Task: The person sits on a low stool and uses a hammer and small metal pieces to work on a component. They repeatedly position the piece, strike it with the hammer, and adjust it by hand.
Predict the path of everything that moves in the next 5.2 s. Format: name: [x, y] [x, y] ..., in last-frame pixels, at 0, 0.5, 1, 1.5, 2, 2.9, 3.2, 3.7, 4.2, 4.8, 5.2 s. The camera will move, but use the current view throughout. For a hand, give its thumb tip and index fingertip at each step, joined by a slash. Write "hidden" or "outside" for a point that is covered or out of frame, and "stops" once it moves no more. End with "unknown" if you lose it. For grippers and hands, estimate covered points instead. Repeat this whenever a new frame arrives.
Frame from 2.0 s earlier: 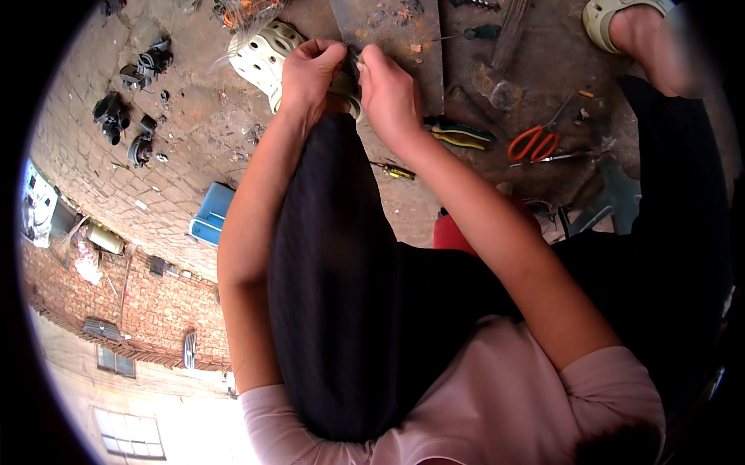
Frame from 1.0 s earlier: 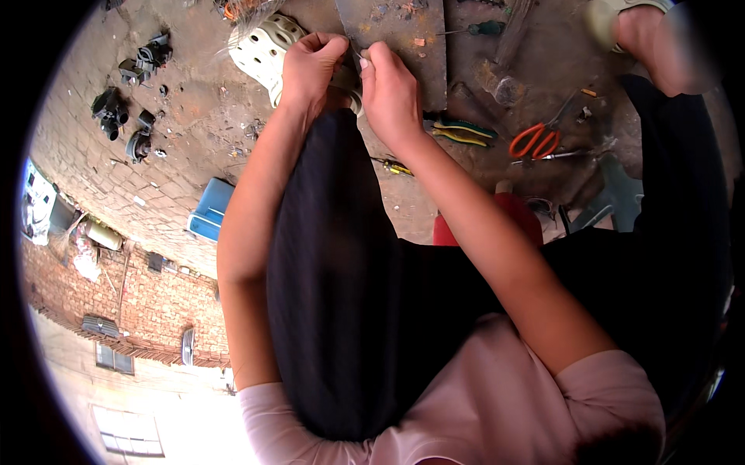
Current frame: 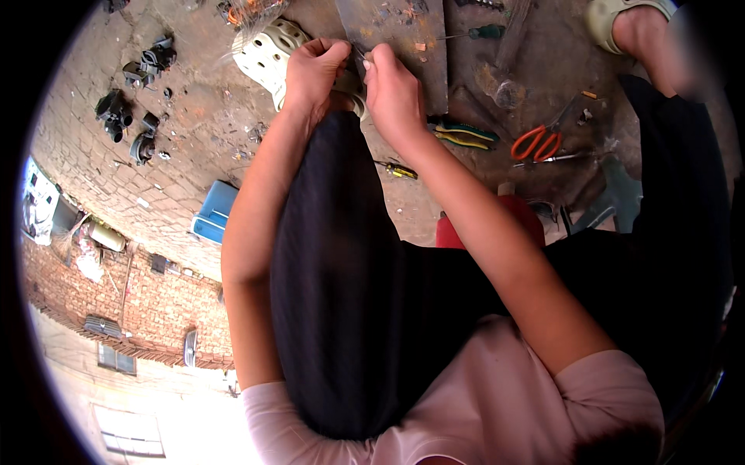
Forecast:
tiny wire scrap: [354, 46] [353, 46] [353, 46] [354, 46] [355, 46] [355, 45] [355, 45] [356, 45] [354, 41] [351, 37] [356, 32]

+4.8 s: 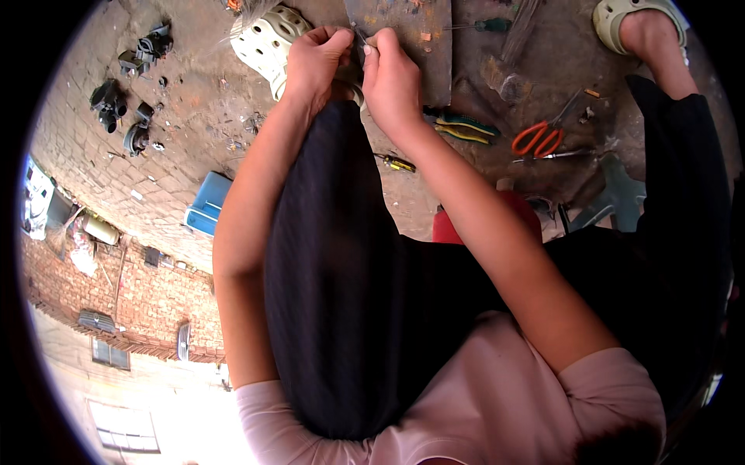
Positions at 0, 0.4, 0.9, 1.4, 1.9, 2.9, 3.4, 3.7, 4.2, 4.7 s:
slim silver utility knife: [362, 40] [367, 34] [384, 29] outside outside outside stops
small copper and metal component: hidden hidden outside outside outside [453, 87] outside outside [444, 461] [444, 454]
tiny wire scrap: [354, 27] [359, 22] [318, 16] [206, 20] hidden hidden hidden hidden hidden hidden
left hand: [353, 32]/[350, 40] [357, 24]/[350, 29] [313, 22]/[307, 25] [215, 21]/[199, 22] [207, 35]/[219, 24] [213, 175]/[210, 151] [391, 442]/[378, 447] [440, 459]/[445, 459] [442, 456]/[442, 455] [449, 444]/[440, 447]
right hand: [368, 49]/[374, 47] [369, 43]/[379, 43] [383, 35]/[392, 33] outside outside [479, 102]/[405, 64] outside [451, 454]/outside [449, 452]/outside [457, 449]/[443, 464]

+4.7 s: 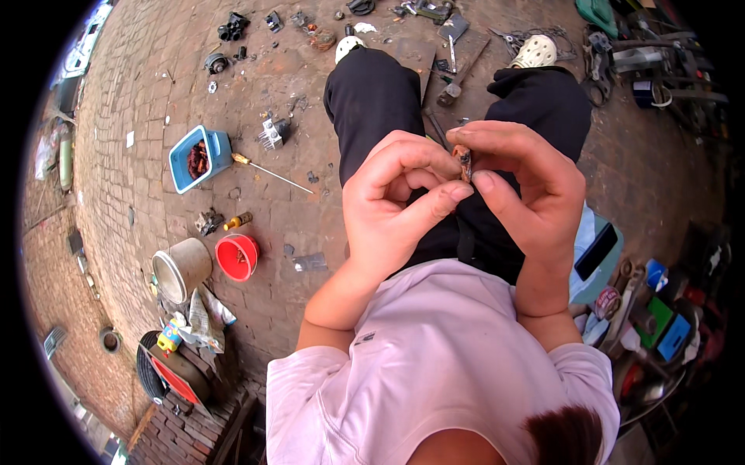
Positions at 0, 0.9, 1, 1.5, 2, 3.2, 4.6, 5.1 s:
small copper and metal component: [462, 163] [466, 156] [470, 168] [464, 122] [430, 70] [402, 66] stops
left hand: [461, 189]/[449, 168] [455, 173]/[452, 158] [461, 183]/[459, 170] [451, 154]/[451, 134] [246, 11]/outside [359, 45]/[362, 44] unknown
right hand: [478, 174]/[469, 137] [474, 171]/[474, 136] [479, 179]/[480, 150] [464, 131]/[471, 111] [422, 74]/[426, 66] [402, 72]/[403, 61] stops

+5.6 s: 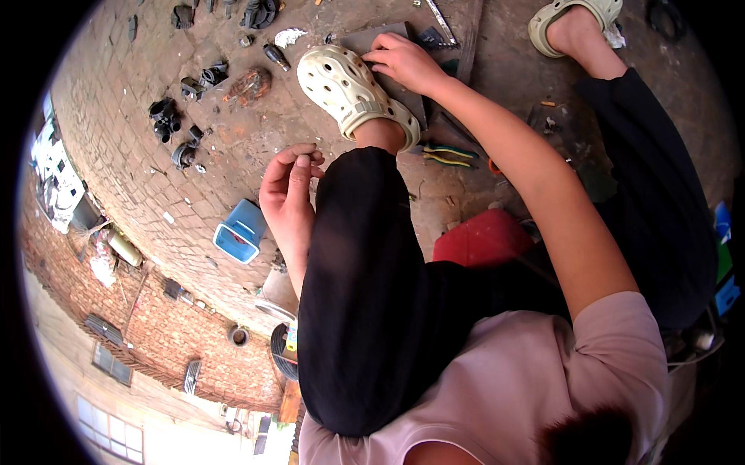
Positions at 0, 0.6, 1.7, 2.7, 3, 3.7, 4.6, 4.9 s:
wooden-handled hammer: [466, 65] [466, 65] [466, 65] [466, 65] [469, 81] [463, 109] [379, 137] [390, 154]
green-handled screwdriver: [448, 66] [436, 66] [335, 70] [357, 55] [355, 57] [349, 63] [352, 72] [334, 60]
left hand: [304, 158]/[309, 148] [311, 153]/[317, 144] [350, 72]/[337, 59] [358, 61]/[364, 41] [361, 64]/[364, 41] [363, 67]/[363, 52] [364, 73]/[365, 54] [354, 62]/[344, 51]
right hand: [375, 68]/[366, 57] [432, 60]/[425, 49] [475, 109]/[471, 112] [473, 54]/[468, 49] [485, 66]/[478, 52] [489, 112]/[513, 88] [414, 140]/[446, 114] [414, 166]/[447, 136]

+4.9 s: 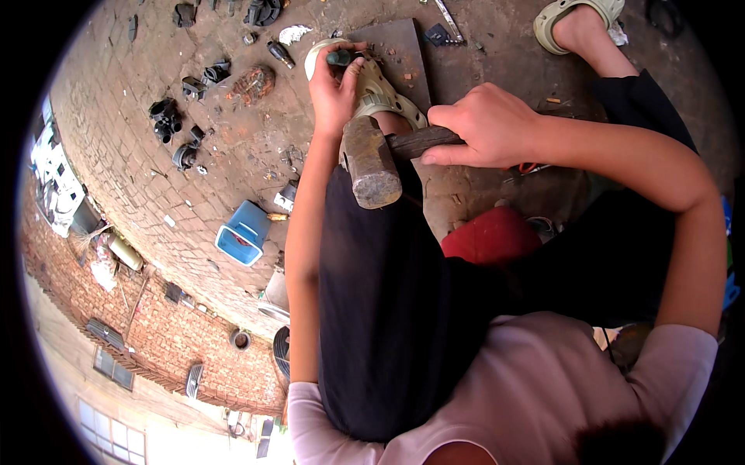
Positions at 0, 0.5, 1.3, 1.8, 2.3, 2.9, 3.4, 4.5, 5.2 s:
wooden-handled hammer: [417, 143] [417, 114] [416, 105] [370, 112] [346, 131] [347, 109] [370, 104] [393, 107] [477, 52]
green-handled screwdriver: [341, 57] [347, 56] [345, 53] [352, 60] [355, 63] [357, 63] [353, 60] [349, 61] [340, 72]
right hand: [426, 161]/[458, 132] [427, 132]/[461, 115] [429, 124]/[461, 108] [395, 131]/[427, 107] [368, 159]/[399, 128] [364, 129]/[396, 109] [372, 135]/[402, 138] [380, 142]/[394, 123] [470, 71]/[484, 54]

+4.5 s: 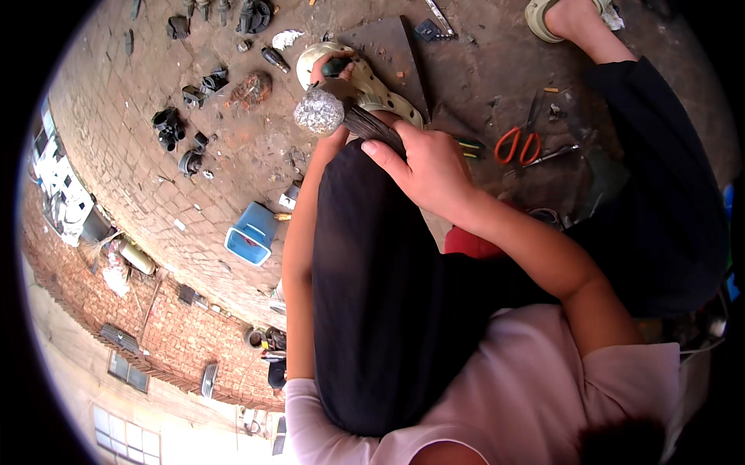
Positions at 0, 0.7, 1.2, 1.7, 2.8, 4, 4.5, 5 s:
wooden-handled hammer: [359, 121] [454, 48] [431, 45] stops
green-handled screwdriver: [335, 66] [327, 77] [312, 85] [301, 84] [308, 79] [308, 62] [331, 73] [338, 76]
small copper and metal component: hidden hidden [373, 65] [378, 57] [353, 60] [375, 50] [361, 55] [361, 60]
left hand: [351, 64]/[340, 54] [344, 72]/[330, 65] [331, 78]/[318, 69] [322, 76]/[312, 70] [341, 71]/[333, 61] [333, 55]/[330, 51] [360, 69]/[354, 62] [360, 75]/[356, 65]
right hand: [367, 148]/[382, 126] [459, 65]/[473, 46] [373, 70]/[370, 59] [380, 58]/[377, 53] [370, 64]/[360, 38] [391, 51]/[372, 41] [377, 60]/[362, 46] [373, 69]/[357, 52]

